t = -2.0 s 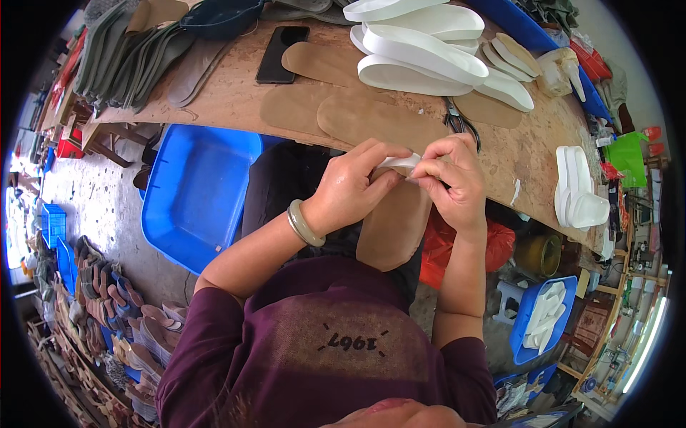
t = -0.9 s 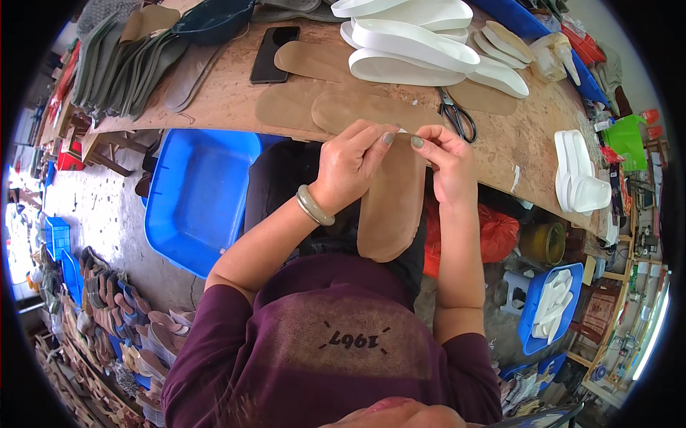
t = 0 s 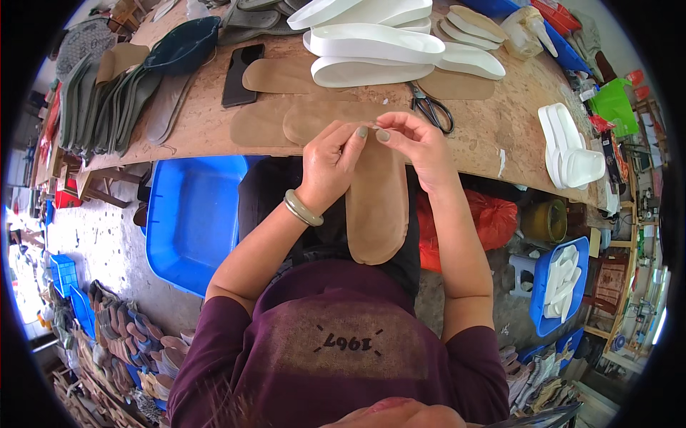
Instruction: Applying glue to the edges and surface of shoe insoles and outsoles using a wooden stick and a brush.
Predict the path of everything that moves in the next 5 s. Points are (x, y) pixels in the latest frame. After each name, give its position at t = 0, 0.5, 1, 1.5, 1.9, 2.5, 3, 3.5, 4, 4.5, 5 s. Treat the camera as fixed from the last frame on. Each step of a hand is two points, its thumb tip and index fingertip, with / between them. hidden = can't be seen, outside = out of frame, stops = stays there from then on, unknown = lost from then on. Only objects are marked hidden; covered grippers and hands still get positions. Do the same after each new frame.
tan insole on white sole: (376, 197) (381, 186) (451, 205) (521, 179) (515, 174) (513, 175) (513, 172) (508, 179) (491, 188) (480, 170) (481, 171)
left hand: (361, 132)/(368, 126) (372, 155)/(377, 131) (400, 155)/(406, 139) (493, 136)/(496, 132) (480, 130)/(484, 128) (477, 132)/(485, 129) (475, 138)/(482, 128) (484, 155)/(488, 137) (490, 190)/(493, 143) (482, 170)/(487, 127) (485, 172)/(490, 130)
right hand: (386, 128)/(382, 121) (390, 151)/(392, 147) (425, 148)/(427, 139) (508, 149)/(507, 144) (496, 147)/(496, 142) (494, 148)/(492, 140) (490, 141)/(489, 132) (498, 142)/(497, 134) (520, 78)/(520, 76) (512, 98)/(513, 91) (507, 118)/(507, 109)

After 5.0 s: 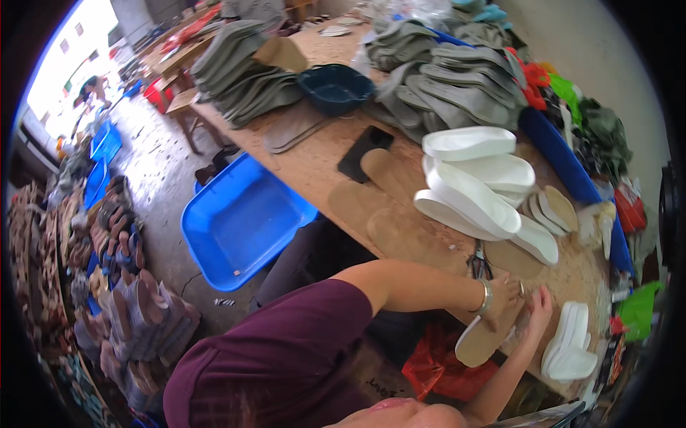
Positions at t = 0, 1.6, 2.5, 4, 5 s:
tan insole on white sole: (486, 330) (496, 293) (516, 310) stops
crusted plastic glue jug: (593, 226) (594, 234) (536, 305) (540, 304) (539, 310)
translucent cone-shaped cover: (607, 238) (616, 254) (533, 320) (580, 296) (579, 297)
left hand: (491, 330)/(514, 297) (467, 289)/(496, 267) (507, 316)/(521, 295) (566, 270)/(576, 259) (528, 288)/(549, 296)
right hand: (535, 291)/(539, 283) (584, 262)/(611, 250) (557, 320)/(561, 297) (595, 282)/(599, 281) (528, 357)/(531, 352)

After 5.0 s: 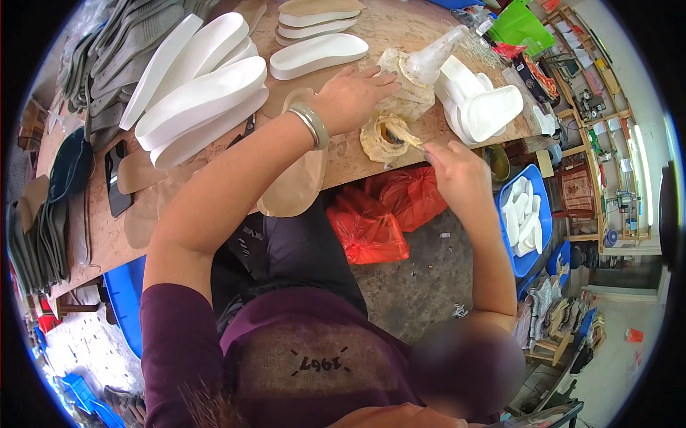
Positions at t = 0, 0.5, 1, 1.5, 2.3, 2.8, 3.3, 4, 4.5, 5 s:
tan insole on white sole: (295, 166) (295, 166) (295, 166) (304, 158) (300, 156) (300, 160) (303, 171) (299, 173) (295, 182) (300, 177)
wooden-handled glue brush: (411, 139) (410, 167) (411, 162) (416, 150) (416, 150) (416, 177) (425, 161) (425, 158) (419, 169) (420, 159)
left hand: (362, 98)/(396, 84) (360, 101)/(393, 86) (358, 99)/(393, 84) (314, 101)/(314, 86) (310, 95)/(313, 87) (304, 97)/(307, 93) (312, 116)/(318, 110) (318, 117)/(327, 113) (313, 132)/(318, 128) (330, 162)/(317, 135)
right hand: (433, 158)/(431, 150) (430, 201)/(428, 188) (431, 194)/(431, 185) (435, 182)/(436, 168) (433, 181)/(434, 168) (431, 215)/(432, 202) (440, 193)/(444, 179) (440, 193)/(443, 181) (443, 206)/(434, 193) (443, 183)/(439, 173)

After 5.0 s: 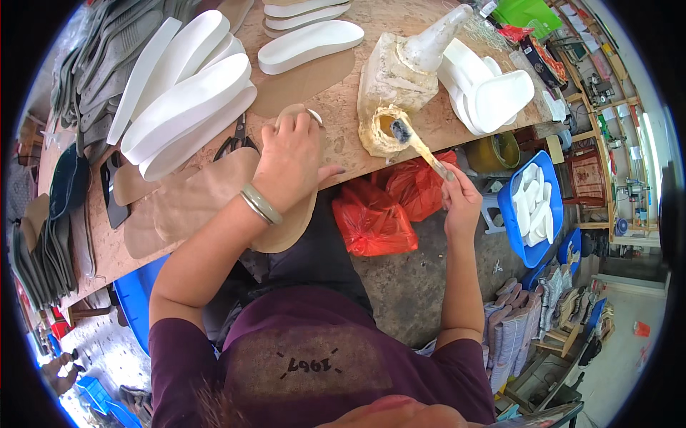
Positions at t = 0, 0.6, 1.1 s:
tan insole on white sole: (289, 182) (287, 183) (295, 207)
wooden-handled glue brush: (423, 151) (457, 182) (412, 194)
left hand: (326, 159)/(310, 132) (318, 193)/(334, 156) (315, 232)/(332, 194)
right hand: (449, 176)/(445, 165) (480, 214)/(480, 201) (427, 231)/(425, 224)

